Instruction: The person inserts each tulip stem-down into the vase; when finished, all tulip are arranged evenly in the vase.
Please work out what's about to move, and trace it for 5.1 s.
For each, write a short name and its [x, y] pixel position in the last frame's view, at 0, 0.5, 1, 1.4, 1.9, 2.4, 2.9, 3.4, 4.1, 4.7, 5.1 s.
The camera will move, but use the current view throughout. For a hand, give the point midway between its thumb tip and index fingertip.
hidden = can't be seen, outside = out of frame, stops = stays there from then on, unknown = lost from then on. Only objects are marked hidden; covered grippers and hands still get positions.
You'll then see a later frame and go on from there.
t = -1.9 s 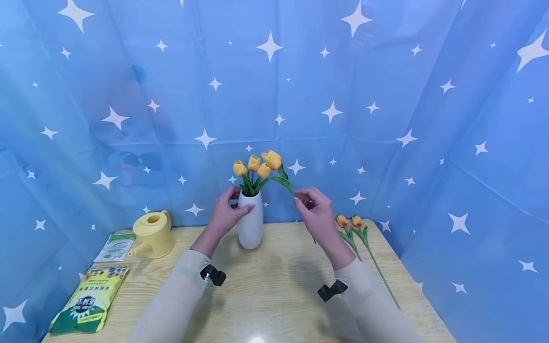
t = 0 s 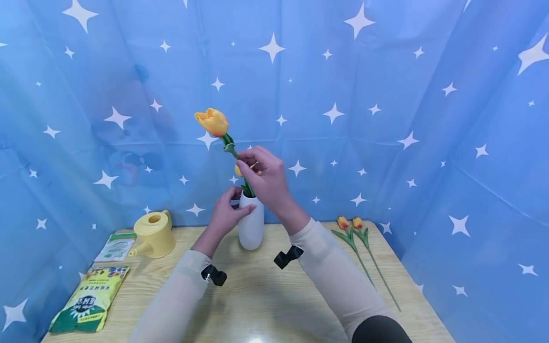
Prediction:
yellow tulip: [214, 123] [216, 131] [214, 145] [215, 157] [218, 163] [221, 168] [229, 170] [231, 173] [238, 177] stops
right hand: [243, 160] [242, 167] [242, 178] [245, 184] [244, 186] [243, 185] [244, 185] [246, 184] [250, 191] stops

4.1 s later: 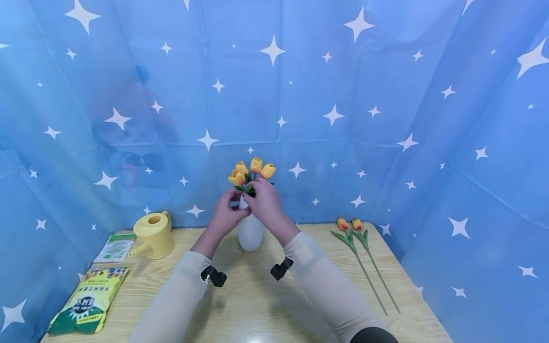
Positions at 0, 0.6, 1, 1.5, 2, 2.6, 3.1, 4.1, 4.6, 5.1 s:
yellow tulip: [342, 224] [342, 224] [342, 224] [342, 224] [342, 224] [342, 224] [342, 224] [342, 224] [342, 225] [331, 214]
right hand: [250, 192] [249, 189] [249, 189] [261, 195] [291, 213] [341, 231] [360, 246] [365, 255] [366, 258] [360, 252]

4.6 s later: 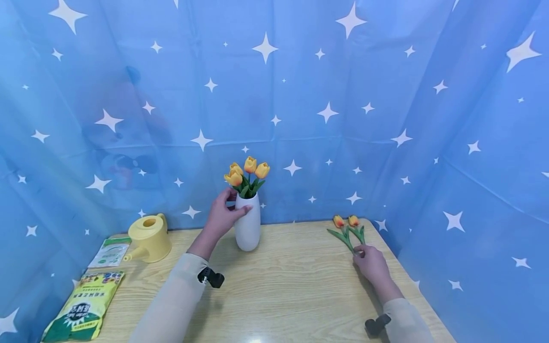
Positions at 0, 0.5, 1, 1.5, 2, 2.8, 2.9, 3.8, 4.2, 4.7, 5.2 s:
yellow tulip: [339, 222] [328, 211] [313, 197] [308, 190] [344, 187] [393, 187] [394, 183] [346, 154] [319, 148] [302, 146] [275, 160]
right hand: [363, 255] [357, 249] [347, 238] [340, 230] [334, 224] [334, 203] [332, 198] [292, 177] [279, 178] [273, 178] [261, 190]

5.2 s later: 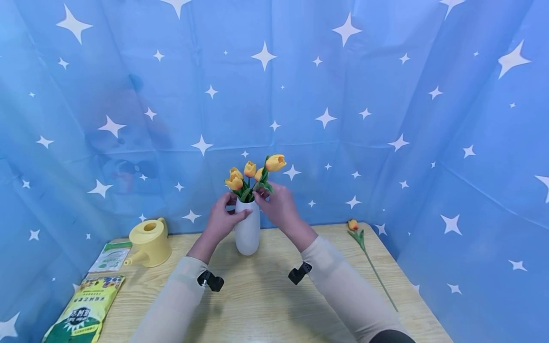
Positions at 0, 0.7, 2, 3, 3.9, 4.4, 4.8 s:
yellow tulip: [274, 164] [258, 177] [246, 184] stops
right hand: [261, 194] [256, 194] [254, 199] [296, 215] [369, 245] [374, 254] [374, 253]

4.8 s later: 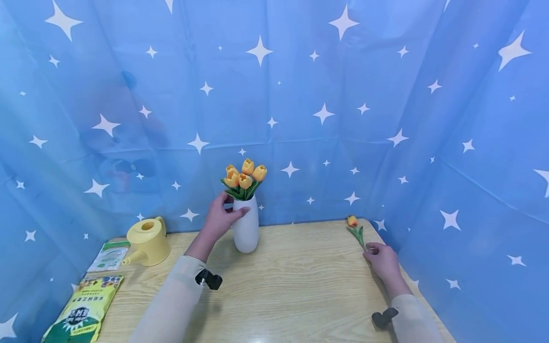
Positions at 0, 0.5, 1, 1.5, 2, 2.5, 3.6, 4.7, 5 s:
yellow tulip: [352, 222] [350, 220] [348, 205] [364, 195] [381, 203] [378, 194] [364, 157] [304, 136] [290, 152]
right hand: [373, 250] [373, 251] [365, 239] [358, 233] [345, 222] [336, 207] [316, 175] [282, 172] [271, 182]

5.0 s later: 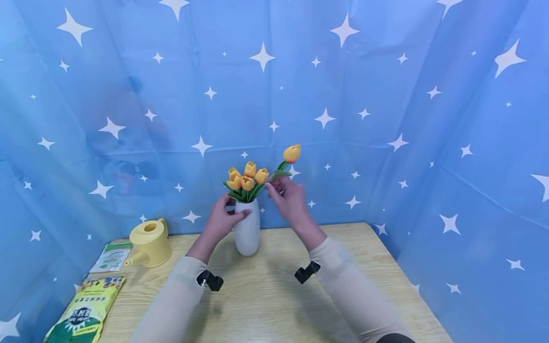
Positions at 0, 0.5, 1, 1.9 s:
yellow tulip: [292, 154] [268, 168] [265, 178] [262, 180]
right hand: [273, 185] [261, 196] stops

